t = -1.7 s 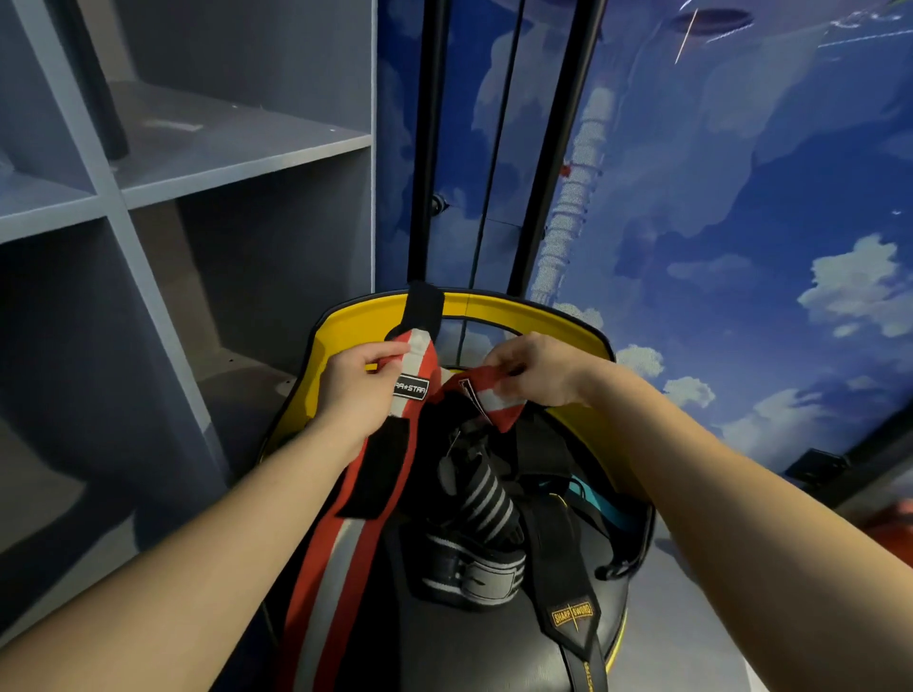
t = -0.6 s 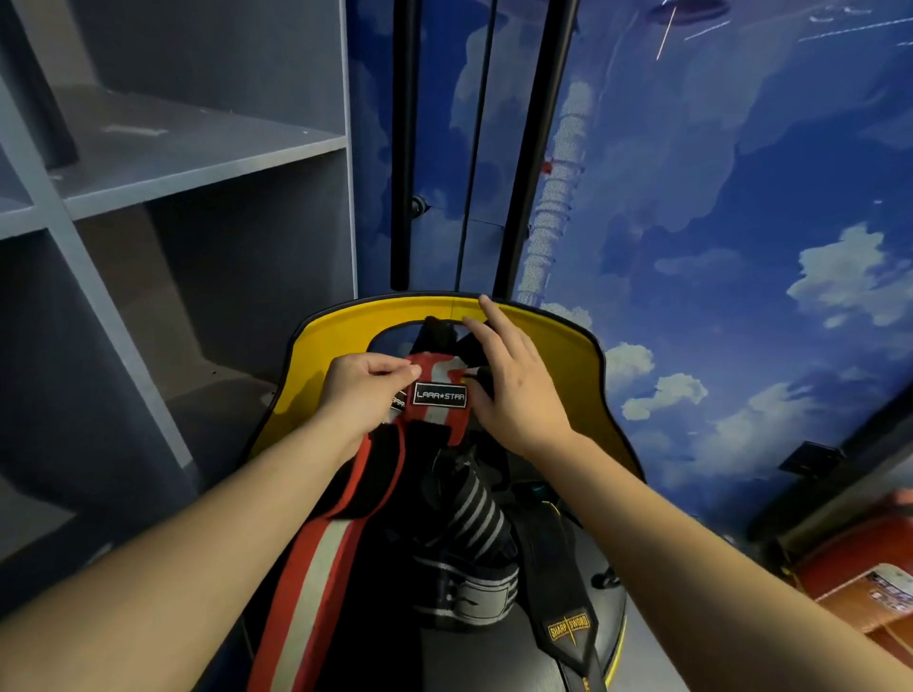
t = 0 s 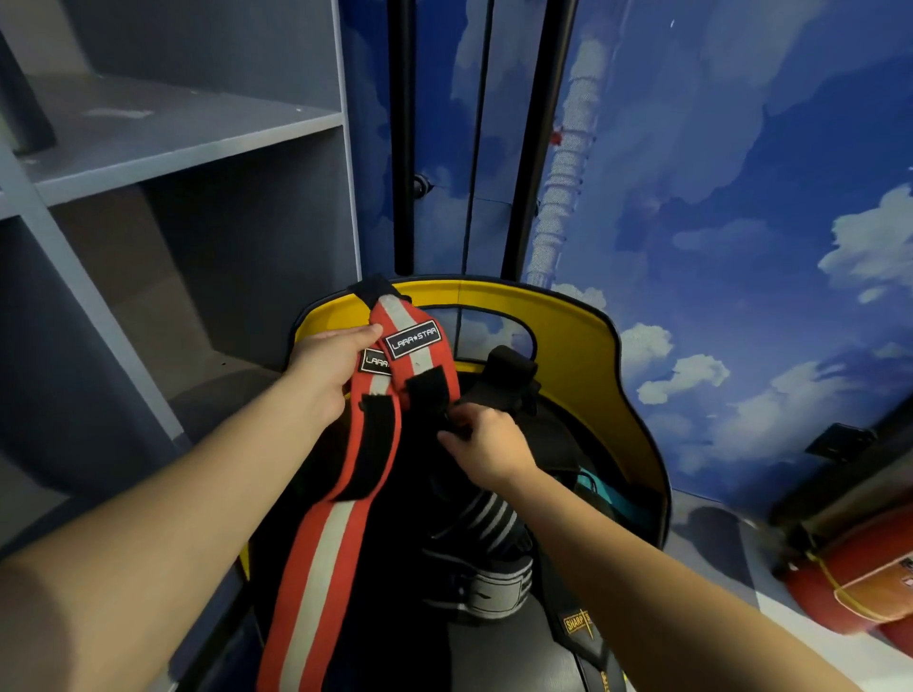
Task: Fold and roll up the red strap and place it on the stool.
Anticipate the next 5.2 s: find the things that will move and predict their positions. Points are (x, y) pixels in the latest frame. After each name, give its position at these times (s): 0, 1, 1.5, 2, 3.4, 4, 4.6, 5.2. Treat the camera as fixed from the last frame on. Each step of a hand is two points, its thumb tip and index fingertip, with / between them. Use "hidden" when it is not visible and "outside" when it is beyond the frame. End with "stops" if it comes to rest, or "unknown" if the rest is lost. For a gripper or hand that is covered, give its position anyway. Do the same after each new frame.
red strap with grey stripe: (364, 457) (357, 446) (355, 424) (345, 433) outside (361, 590) (428, 507) (272, 407)
left hand: (386, 331)/(382, 332) (370, 319)/(365, 323) (367, 298)/(363, 295) (373, 293)/(368, 288) unknown
right hand: (439, 434)/(445, 420) (444, 402)/(452, 409) (467, 408)/(479, 418) (473, 380)/(471, 383) unknown

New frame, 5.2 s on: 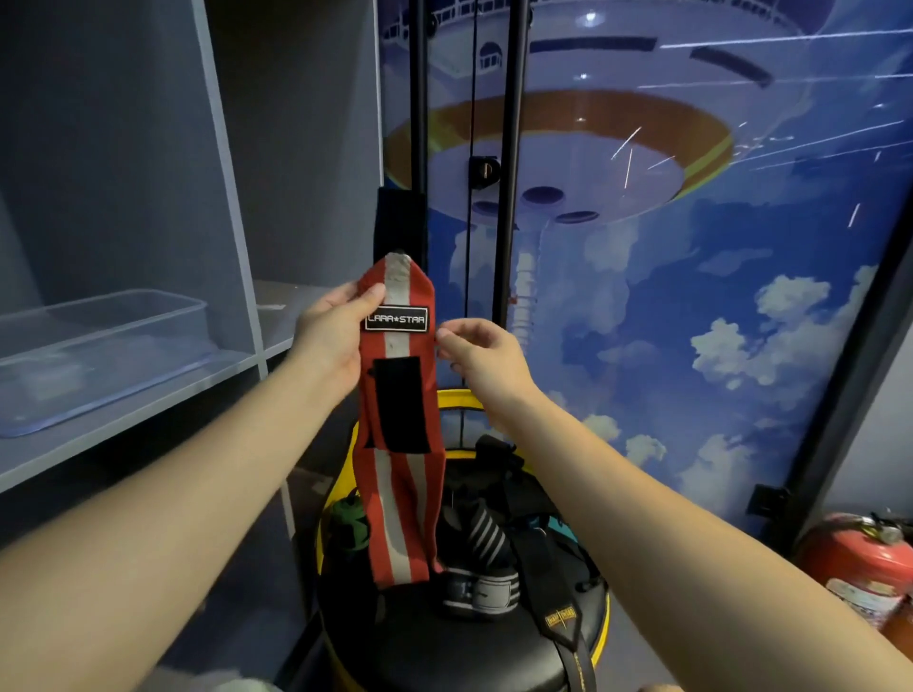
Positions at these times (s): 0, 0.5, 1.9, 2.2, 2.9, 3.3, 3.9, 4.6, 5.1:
red strap with grey stripe: (399, 414) (389, 433) (371, 412) (365, 408) (349, 413) (348, 420) (351, 424) (355, 411) (377, 395)
left hand: (384, 295)/(385, 283) (362, 338)/(370, 331) (353, 365)/(359, 340) (353, 355)/(365, 341) (351, 354)/(353, 347) (350, 360)/(357, 351) (346, 366)/(351, 358) (341, 362)/(346, 353) (347, 348)/(340, 332)
right hand: (441, 332)/(441, 330) (406, 386)/(412, 382) (445, 491)/(433, 488) (431, 529)/(423, 512) (402, 526)/(399, 516) (414, 530)/(412, 531) (431, 521)/(438, 528) (469, 498)/(471, 506) (479, 490)/(470, 487)

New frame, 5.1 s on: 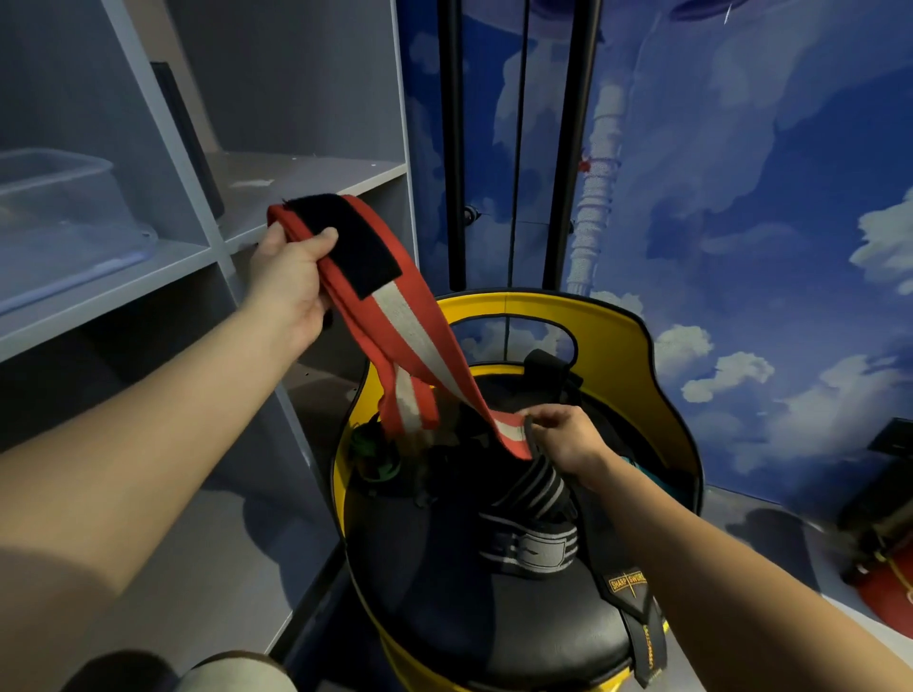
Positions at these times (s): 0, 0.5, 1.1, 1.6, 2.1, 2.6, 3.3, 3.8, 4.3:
red strap with grey stripe: (388, 307) (405, 305) (444, 347) (490, 418) (508, 453) (472, 477) (478, 494) (476, 517) (453, 586)
left hand: (335, 237)/(325, 212) (354, 239)/(346, 214) (410, 261)/(401, 223) (468, 310)/(458, 224) (489, 309)/(486, 238) (465, 285)/(463, 267) (450, 261)/(448, 254) (445, 263)/(463, 271) (414, 343)/(410, 387)
right hand: (528, 428)/(517, 424) (538, 403)/(530, 423) (553, 449)/(548, 447) (579, 323)/(535, 362) (554, 243)/(501, 252) (523, 248)/(538, 235) (528, 234)/(491, 256) (505, 296)/(467, 322) (479, 371)/(456, 382)

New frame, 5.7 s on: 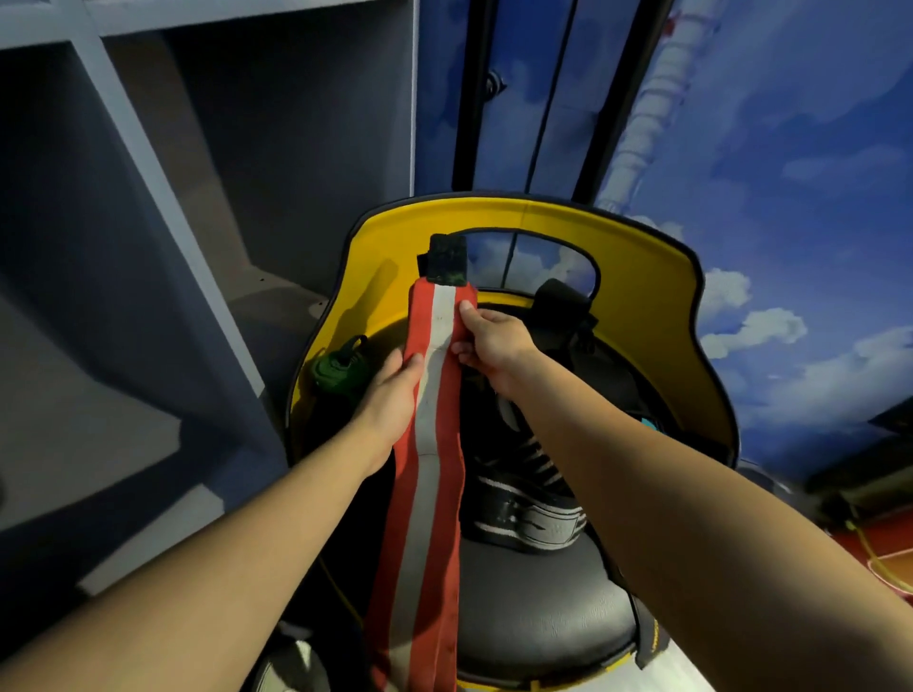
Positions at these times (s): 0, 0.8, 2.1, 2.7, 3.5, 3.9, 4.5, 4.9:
red strap with grey stripe: (425, 464) (423, 475) (406, 526) (413, 513) (444, 498) (442, 507) (442, 529) (447, 527)
black and grey striped wrist wrap: (528, 497) (528, 497) (528, 497) (549, 465) (577, 403) (573, 421) stops
left hand: (421, 355)/(426, 339) (417, 394)/(427, 358) (376, 437)/(379, 461) (408, 470)/(407, 471) (431, 450)/(429, 444) (427, 477)/(424, 469) (413, 599)/(405, 569) (418, 640)/(423, 604)
right hand: (462, 304)/(451, 322) (479, 340)/(458, 322) (519, 540)/(497, 497) (498, 525)/(488, 470) (549, 468)/(534, 410) (543, 509)/(526, 457) (505, 651)/(470, 602) (513, 667)/(478, 608)

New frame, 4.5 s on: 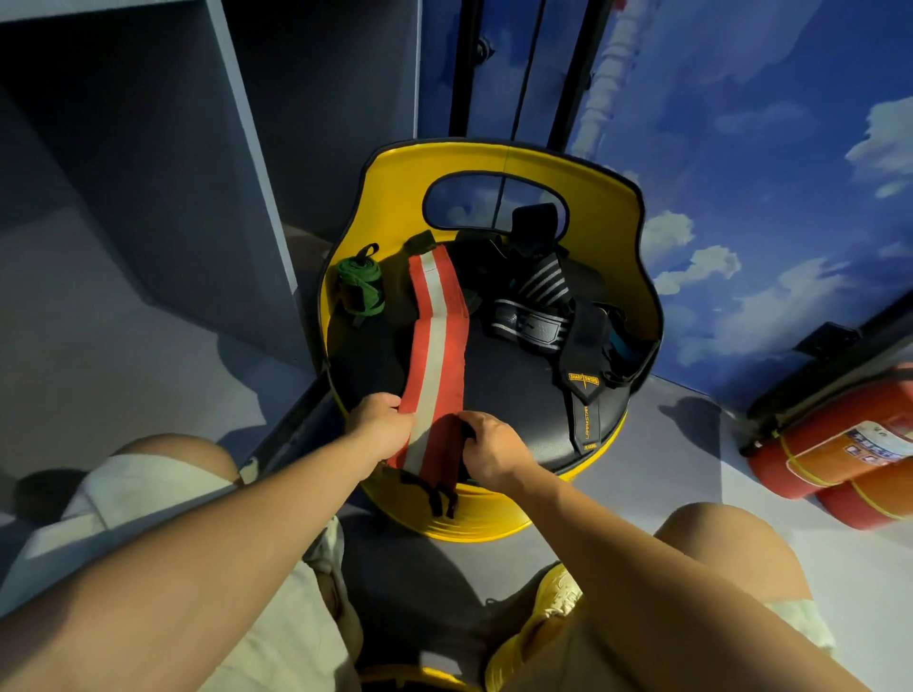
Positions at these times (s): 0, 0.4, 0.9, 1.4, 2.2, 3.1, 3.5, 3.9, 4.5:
red strap with grey stripe: (434, 364) (437, 362) (438, 360) (440, 354) (441, 352) (442, 351) (442, 347) stops
left hand: (412, 414)/(407, 401) (416, 438)/(419, 423) (414, 465)/(409, 456) (425, 456)/(419, 450) (423, 446)/(419, 443) (434, 452)/(429, 439) (426, 435)/(424, 447) (428, 427)/(418, 428) (428, 434)/(418, 423)
right hand: (476, 441)/(453, 420) (481, 452)/(459, 425) (453, 458)/(448, 456) (452, 467)/(442, 452) (450, 451)/(455, 451) (457, 458)/(455, 446) (457, 440)/(465, 434) (460, 429)/(464, 429) (465, 447)/(463, 424)

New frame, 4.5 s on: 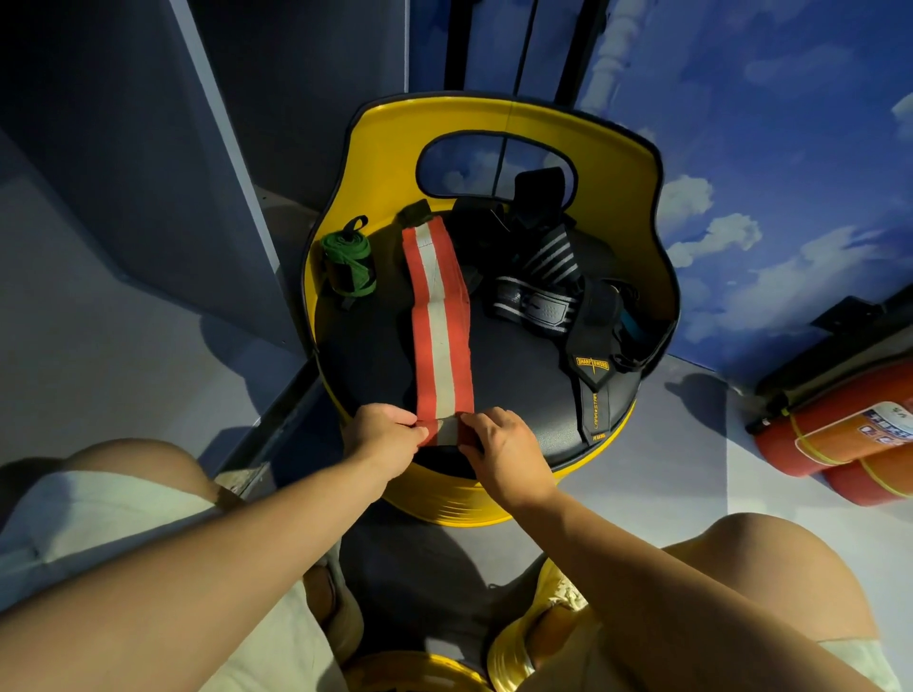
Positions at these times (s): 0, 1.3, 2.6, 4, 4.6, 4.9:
red strap with grey stripe: (438, 328) (438, 324) (440, 318) (442, 307) (435, 319) (433, 309)
left hand: (425, 428)/(414, 416) (419, 405)/(409, 398) (421, 387)/(417, 387) (424, 355)/(415, 349) (413, 365)/(409, 367) (417, 337)/(412, 350)
right hand: (465, 442)/(463, 416) (469, 416)/(475, 403) (467, 392)/(469, 387) (471, 352)/(471, 355) (463, 369)/(460, 368) (461, 336)/(471, 351)

